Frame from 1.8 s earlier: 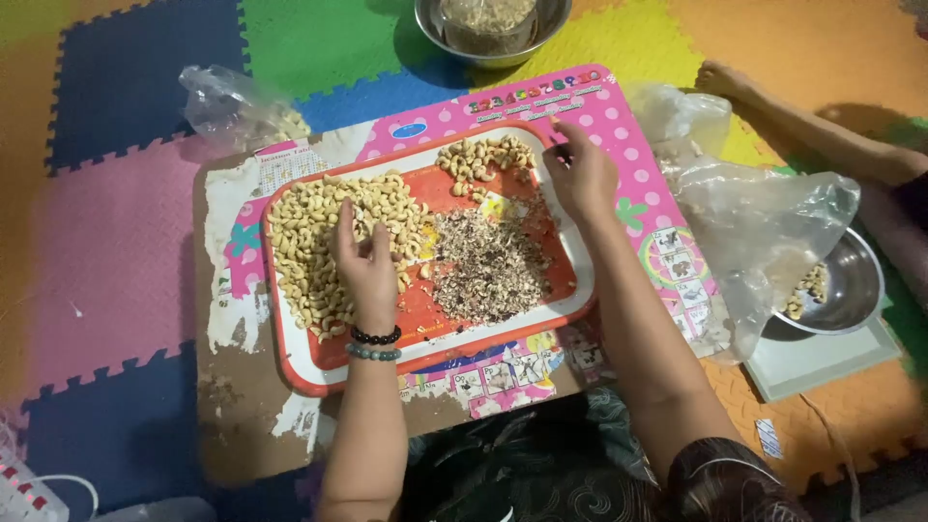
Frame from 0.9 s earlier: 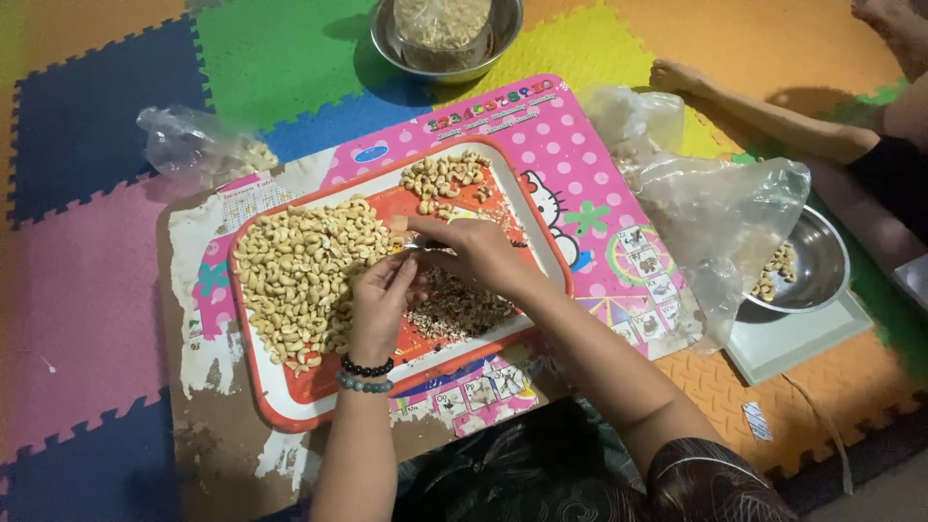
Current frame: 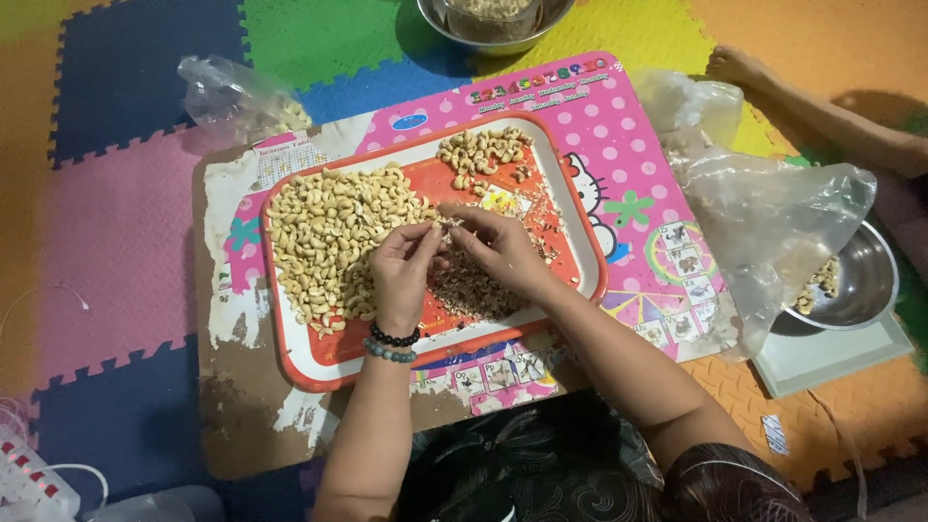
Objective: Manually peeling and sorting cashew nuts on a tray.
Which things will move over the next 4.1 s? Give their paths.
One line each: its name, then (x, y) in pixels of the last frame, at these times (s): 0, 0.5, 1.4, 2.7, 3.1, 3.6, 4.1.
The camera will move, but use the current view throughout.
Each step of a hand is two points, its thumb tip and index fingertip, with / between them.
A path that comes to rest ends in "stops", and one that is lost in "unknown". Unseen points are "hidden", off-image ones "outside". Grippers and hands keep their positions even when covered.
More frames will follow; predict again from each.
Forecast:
small peeling knife: (455, 225) (453, 222) (456, 222) hidden (473, 230) hidden hidden
cashew nut: hidden hidden hidden hidden (458, 237) (434, 217) (438, 225)
left hand: (437, 230)/(435, 225) (437, 232)/(437, 225) (440, 235)/(439, 222) (414, 225)/(412, 210) (456, 241)/(461, 236) (430, 230)/(429, 217) (437, 232)/(433, 224)
right hand: (451, 228)/(441, 207) (455, 224)/(448, 211) (459, 223)/(450, 214) (514, 178)/(511, 159) (468, 240)/(452, 199) (456, 231)/(453, 203) (446, 237)/(439, 211)

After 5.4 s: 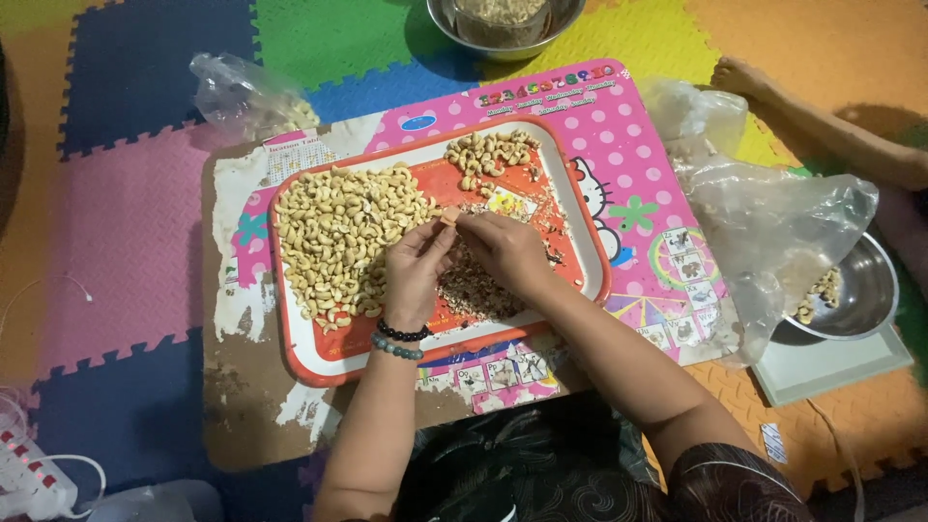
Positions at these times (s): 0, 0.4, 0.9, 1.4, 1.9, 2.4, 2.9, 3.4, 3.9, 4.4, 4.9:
left hand: (449, 230)/(447, 223) (447, 230)/(444, 217) (447, 231)/(447, 229) (444, 228)/(443, 217) (448, 232)/(448, 226) (448, 228)/(450, 224) (454, 230)/(449, 218) (452, 232)/(443, 222) (441, 229)/(443, 216) (447, 231)/(450, 222) (432, 221)/(450, 222)
right hand: (469, 230)/(454, 215) (460, 236)/(452, 207) (470, 232)/(455, 222) (459, 233)/(453, 209) (472, 224)/(456, 216) (465, 233)/(455, 213) (472, 220)/(463, 208) (465, 234)/(455, 218) (466, 225)/(457, 209) (462, 233)/(452, 215) (479, 205)/(471, 187)

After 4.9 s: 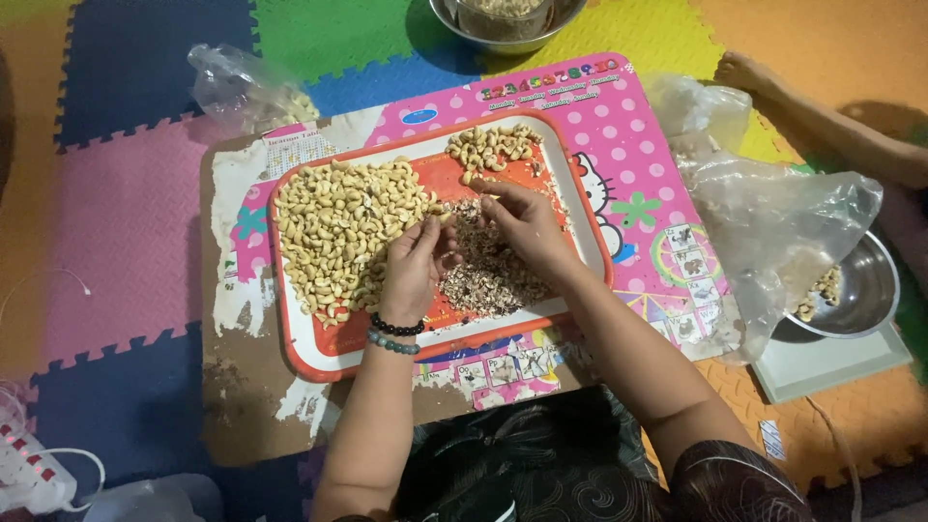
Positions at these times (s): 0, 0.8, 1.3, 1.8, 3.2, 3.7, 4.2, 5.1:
cashew nut: hidden hidden (467, 217) (446, 216) stops
left hand: (435, 216)/(453, 217) (414, 217)/(416, 198) (461, 235)/(460, 214) (443, 227)/(446, 211) (451, 228)/(447, 212) stops
right hand: (482, 200)/(475, 182) (538, 178)/(535, 153) (474, 224)/(486, 170) (477, 209)/(473, 181) (467, 230)/(459, 208) (471, 226)/(461, 215) stops

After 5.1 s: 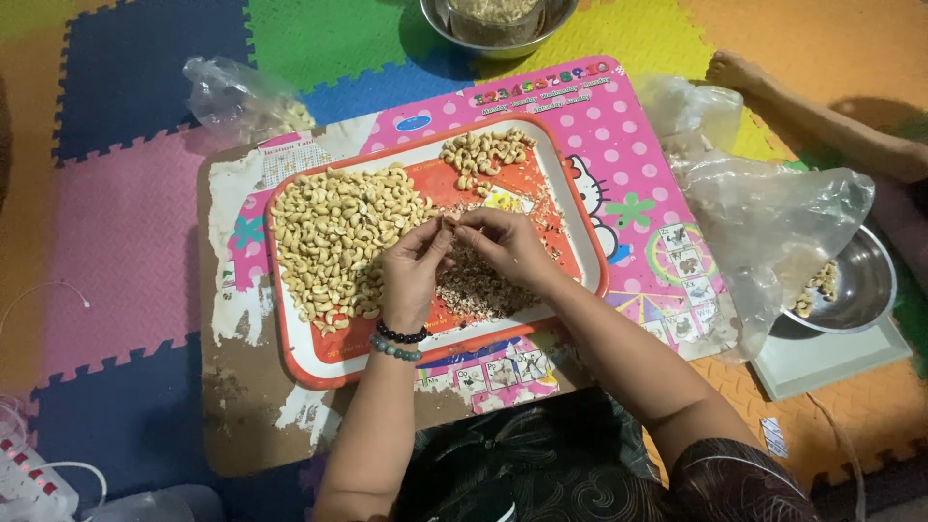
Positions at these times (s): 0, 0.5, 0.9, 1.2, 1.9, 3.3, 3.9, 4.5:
right hand: (459, 230)/(453, 221) (456, 229)/(451, 215) (457, 230)/(452, 215) (461, 223)/(455, 216) (454, 236)/(452, 211) (454, 230)/(451, 212) (462, 219)/(456, 202) (455, 229)/(452, 212)

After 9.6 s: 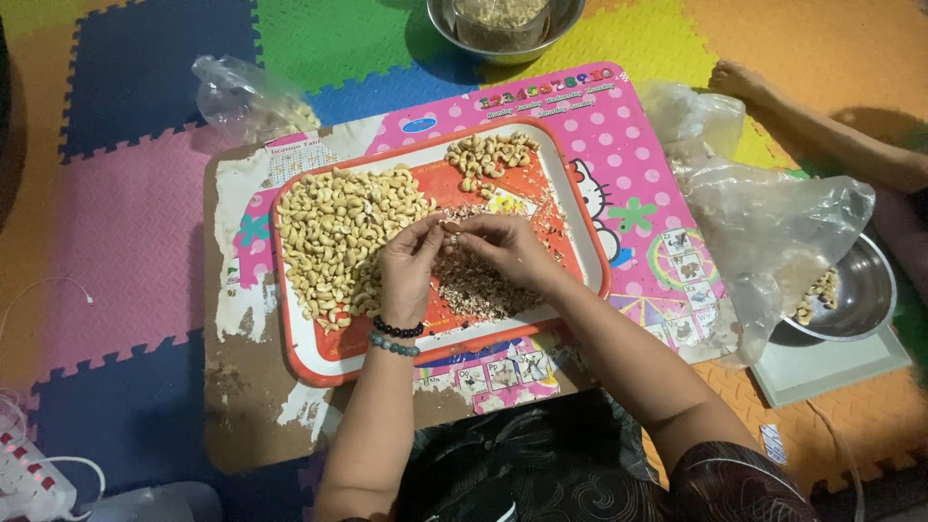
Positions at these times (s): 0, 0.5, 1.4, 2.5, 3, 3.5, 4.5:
cashew nut: hidden hidden hidden hidden hidden (475, 175) (442, 219)
left hand: (437, 228)/(440, 218) (433, 222)/(434, 212) (440, 225)/(442, 214) (435, 221)/(439, 217) (368, 218)/(369, 201) (436, 227)/(439, 215) (440, 227)/(442, 210)
right hand: (460, 240)/(450, 227) (455, 232)/(447, 220) (470, 220)/(461, 213) (469, 226)/(460, 214) (516, 192)/(522, 153) (490, 208)/(484, 175) (461, 229)/(452, 208)

